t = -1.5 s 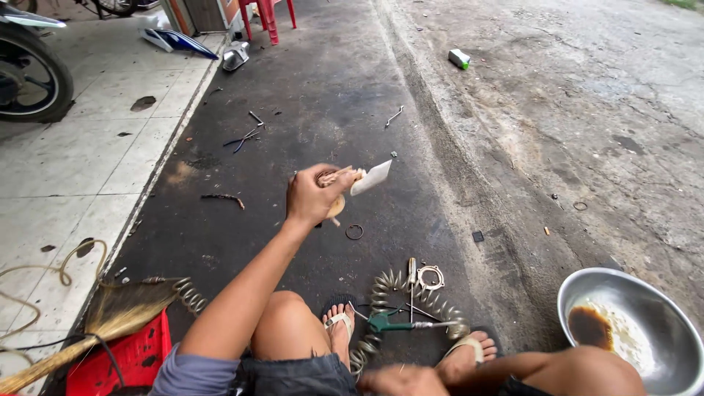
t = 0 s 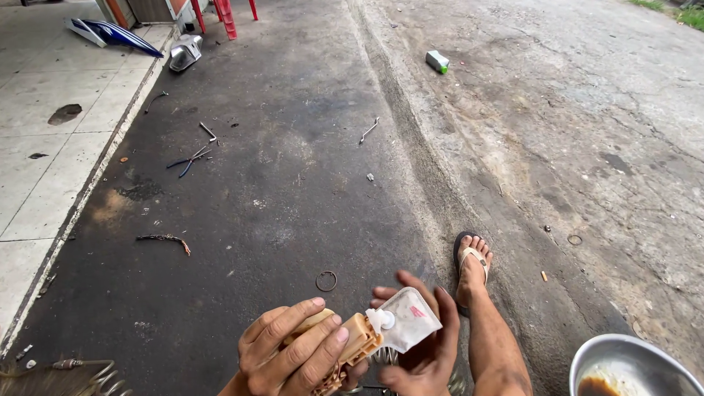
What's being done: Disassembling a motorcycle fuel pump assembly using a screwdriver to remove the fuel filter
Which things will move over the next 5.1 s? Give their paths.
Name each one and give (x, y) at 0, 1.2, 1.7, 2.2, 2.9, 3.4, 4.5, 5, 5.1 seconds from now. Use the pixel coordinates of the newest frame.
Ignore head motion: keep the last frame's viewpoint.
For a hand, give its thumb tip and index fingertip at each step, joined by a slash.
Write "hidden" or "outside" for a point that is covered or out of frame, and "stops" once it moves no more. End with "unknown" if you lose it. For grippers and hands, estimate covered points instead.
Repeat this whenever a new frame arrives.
beige fuel pump assembly with white filter: (354, 339) (358, 359) (352, 361) (351, 354) (346, 331) (343, 342) (351, 351) (359, 379) outside
left hand: (362, 354)/(345, 332) (361, 380)/(348, 355) (354, 377)/(350, 343) (346, 377)/(352, 335) (351, 325)/(355, 319) (345, 329)/(357, 330) (350, 370)/(357, 336) (357, 392)/(360, 361) outside/(367, 387)
right hand: (378, 363)/(436, 291) (401, 386)/(418, 312) (392, 371)/(404, 369) (391, 377)/(398, 370) (394, 345)/(397, 323) (398, 351)/(394, 342) (417, 372)/(411, 358) (433, 367)/(417, 340) (449, 372)/(420, 335)

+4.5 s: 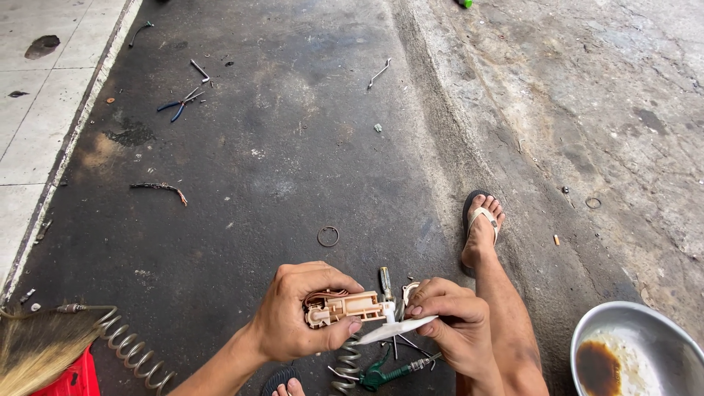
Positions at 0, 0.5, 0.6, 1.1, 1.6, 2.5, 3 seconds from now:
beige fuel pump assembly with white filter: (352, 309) (360, 335) (366, 359) outside outside (363, 273) (355, 274)
left hand: (351, 327)/(358, 295) (359, 347)/(362, 318) (365, 373)/(369, 343) outside outside (372, 276)/(358, 269) (356, 287)/(349, 266)
right hand: (417, 327)/(411, 315) (433, 323)/(417, 298) (451, 327)/(421, 292) outside/(363, 384) (359, 373)/(351, 381) (523, 229)/(539, 225) (530, 248)/(530, 236)

